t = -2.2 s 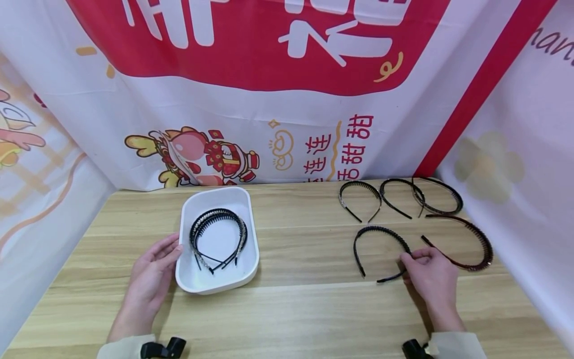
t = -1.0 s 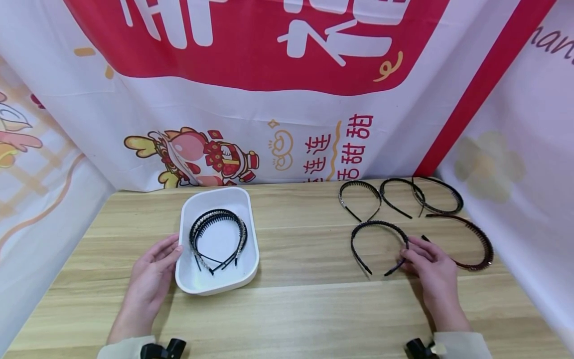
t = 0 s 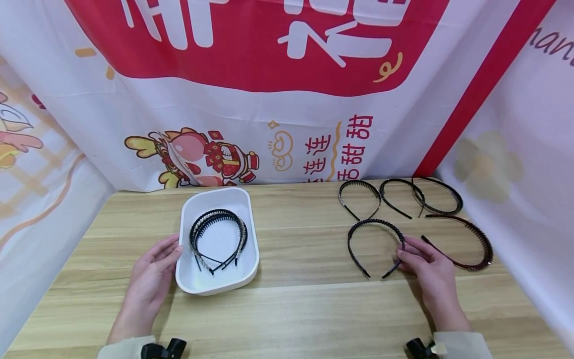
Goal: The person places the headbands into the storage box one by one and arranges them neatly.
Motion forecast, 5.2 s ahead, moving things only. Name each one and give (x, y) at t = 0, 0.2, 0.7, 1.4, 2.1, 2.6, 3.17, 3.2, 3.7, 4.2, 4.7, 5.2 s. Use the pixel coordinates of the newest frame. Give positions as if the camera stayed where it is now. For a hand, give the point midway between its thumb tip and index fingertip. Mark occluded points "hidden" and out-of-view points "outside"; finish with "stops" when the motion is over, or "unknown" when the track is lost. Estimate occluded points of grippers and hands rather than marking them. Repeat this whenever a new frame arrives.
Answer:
black toothed headband: (376, 247) (375, 249) (372, 260) (372, 263) (372, 257) (373, 253) (372, 254) (372, 254) (371, 253) (361, 247) (349, 242) (332, 239)
right hand: (393, 242) (393, 244) (390, 246) (391, 252) (391, 249) (392, 247) (392, 247) (392, 247) (392, 246) (381, 241) (368, 237) (351, 234)

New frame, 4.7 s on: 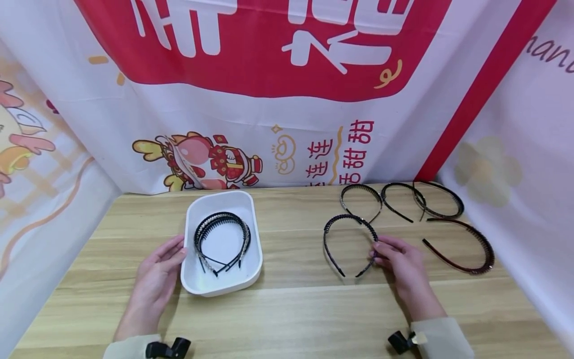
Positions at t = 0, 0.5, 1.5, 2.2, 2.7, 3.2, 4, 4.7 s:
black toothed headband: (351, 244) (334, 242) (298, 239) (293, 242) (293, 243) (288, 240) (263, 233) (259, 229)
right hand: (370, 240) (353, 236) (318, 233) (312, 235) (312, 236) (308, 231) (281, 219) (278, 219)

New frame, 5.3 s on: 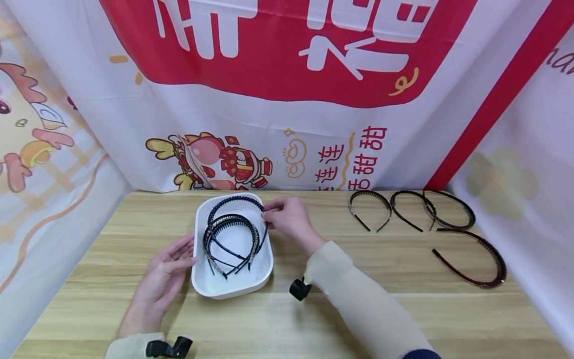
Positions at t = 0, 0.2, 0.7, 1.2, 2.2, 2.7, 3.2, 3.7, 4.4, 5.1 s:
black toothed headband: (238, 225) (233, 227) (230, 232) (230, 235) (230, 238) stops
right hand: (259, 213) (253, 212) (248, 212) (246, 215) (247, 218) (248, 220) (248, 221) (248, 218) (270, 211) (317, 211)

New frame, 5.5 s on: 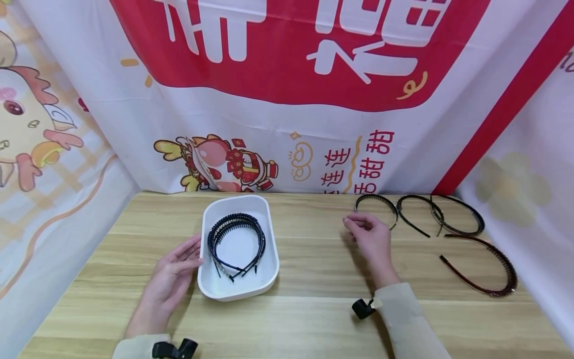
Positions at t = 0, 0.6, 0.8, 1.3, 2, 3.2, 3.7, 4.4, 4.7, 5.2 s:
thin toothed headband with silver trim: (376, 212) (376, 212) (376, 212) (376, 212) (376, 215) (371, 227) (370, 229) (370, 230) (369, 229) (364, 230)
right hand: (341, 218) (369, 221) (380, 220) (392, 219) (392, 219) (385, 230) (386, 232) (386, 231) (385, 229) (381, 230)

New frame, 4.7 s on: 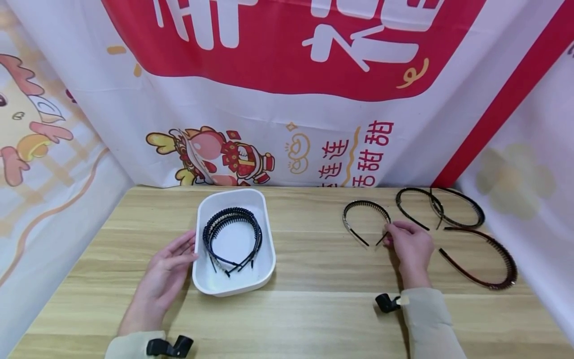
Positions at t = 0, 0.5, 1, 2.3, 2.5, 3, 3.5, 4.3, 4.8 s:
thin toothed headband with silver trim: (367, 222) (362, 223) (358, 224) (337, 224) (332, 225) (328, 225) (326, 225) (302, 221) (276, 218)
right hand: (384, 222) (379, 223) (374, 224) (354, 224) (349, 224) (345, 225) (344, 225) (320, 219) (295, 213)

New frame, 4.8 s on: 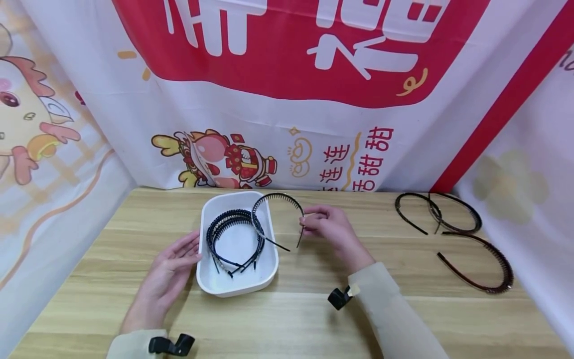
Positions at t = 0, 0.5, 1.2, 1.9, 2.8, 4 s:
thin toothed headband with silver trim: (278, 220) (253, 221) (233, 223) (233, 229) (232, 233) (232, 234)
right hand: (297, 216) (273, 212) (254, 216) (252, 221) stops

